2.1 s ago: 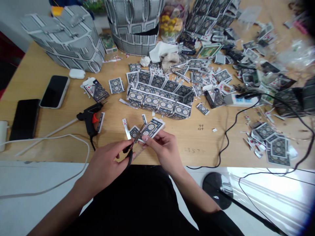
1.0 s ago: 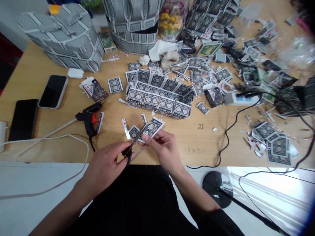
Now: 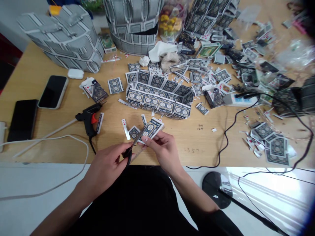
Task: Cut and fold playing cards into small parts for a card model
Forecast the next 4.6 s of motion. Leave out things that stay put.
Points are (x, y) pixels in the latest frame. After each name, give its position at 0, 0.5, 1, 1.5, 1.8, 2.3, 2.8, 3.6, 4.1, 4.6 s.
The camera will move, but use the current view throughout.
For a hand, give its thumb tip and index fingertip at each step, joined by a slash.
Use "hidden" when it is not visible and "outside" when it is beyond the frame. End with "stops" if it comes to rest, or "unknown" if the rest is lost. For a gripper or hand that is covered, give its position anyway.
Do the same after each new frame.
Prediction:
black-handled scissors: (133, 144) (133, 144) (132, 144) (135, 145) (136, 146) (136, 145) (135, 146) (136, 146) (134, 144) (118, 132)
trimmed card strip with dark patterned back: (151, 130) (148, 132) (148, 133) (151, 134) (152, 135) (151, 136) (150, 137) (149, 137) (149, 138) (151, 136)
left hand: (131, 153)/(135, 147) (130, 152)/(134, 144) (130, 152)/(134, 145) (133, 154)/(136, 148) (133, 154)/(137, 148) (133, 154)/(137, 147) (134, 155)/(137, 149) (134, 155)/(138, 148) (133, 152)/(134, 145) (118, 139)/(116, 134)
right hand: (141, 137)/(140, 138) (138, 139)/(139, 141) (138, 139)/(139, 141) (143, 138)/(143, 140) (147, 134)/(148, 141) (146, 137)/(148, 142) (146, 136)/(146, 141) (145, 137)/(145, 141) (145, 136)/(144, 141) (149, 133)/(148, 139)

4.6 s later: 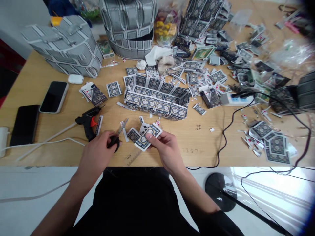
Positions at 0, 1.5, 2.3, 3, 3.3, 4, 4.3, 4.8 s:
trimmed card strip with dark patterned back: (148, 137) (139, 172) (112, 154) (117, 152) (117, 150) (129, 141) (128, 137) (125, 139)
eight of clubs playing card: hidden hidden hidden hidden hidden (136, 135) (135, 142) (129, 141)
left hand: (117, 141)/(115, 137) (129, 170)/(132, 176) (104, 156)/(102, 167) (113, 155)/(113, 164) (112, 154)/(113, 162) (123, 144)/(123, 153) (128, 142)/(124, 147) (124, 140)/(121, 146)
right hand: (145, 134)/(145, 140) (142, 173)/(151, 181) (136, 93)/(133, 94) (122, 82)/(126, 75) (125, 59)/(128, 60) (135, 142)/(139, 130) (132, 147)/(134, 137) (129, 140)/(132, 140)

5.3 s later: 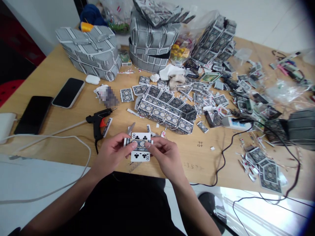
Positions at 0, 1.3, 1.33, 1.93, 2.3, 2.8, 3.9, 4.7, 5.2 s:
trimmed card strip with dark patterned back: (138, 144) (140, 146) (140, 146) (141, 150) stops
eight of clubs playing card: (141, 147) (142, 147) (142, 147) (143, 151) (143, 151) stops
right hand: (144, 144)/(144, 145) (147, 146)/(146, 145) (147, 146)/(146, 145) (146, 147)/(150, 151) (147, 147)/(152, 154) (146, 149)/(148, 153) (147, 149)/(147, 147) stops

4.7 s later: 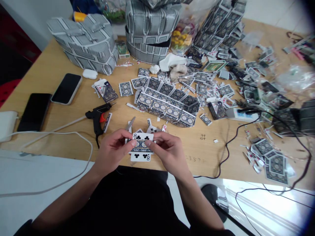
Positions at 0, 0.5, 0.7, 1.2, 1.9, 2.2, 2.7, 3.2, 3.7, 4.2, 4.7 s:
trimmed card strip with dark patterned back: (140, 146) (139, 145) (139, 146) (139, 145) (139, 147) (138, 143) (134, 142) (129, 134) (129, 131) stops
eight of clubs playing card: (142, 147) (141, 147) (142, 148) (141, 149) (140, 151) (141, 147) (140, 149) (149, 138) (144, 147) (143, 148) (141, 149)
left hand: (136, 141)/(134, 142) (136, 140)/(136, 139) (136, 141)/(137, 138) (136, 141)/(138, 137) (135, 140)/(139, 138) (137, 137)/(138, 133) (135, 141)/(136, 142) (132, 134)/(129, 124) (141, 140)/(142, 141) (140, 142)/(142, 143) (138, 143)/(139, 140)
right hand: (145, 143)/(145, 141) (145, 143)/(146, 139) (145, 143)/(145, 140) (146, 142)/(145, 138) (146, 142)/(144, 140) (148, 141)/(146, 138) (142, 146)/(144, 142) (156, 136)/(158, 131) (145, 143)/(148, 137) (144, 144)/(147, 138) (143, 144)/(144, 140)

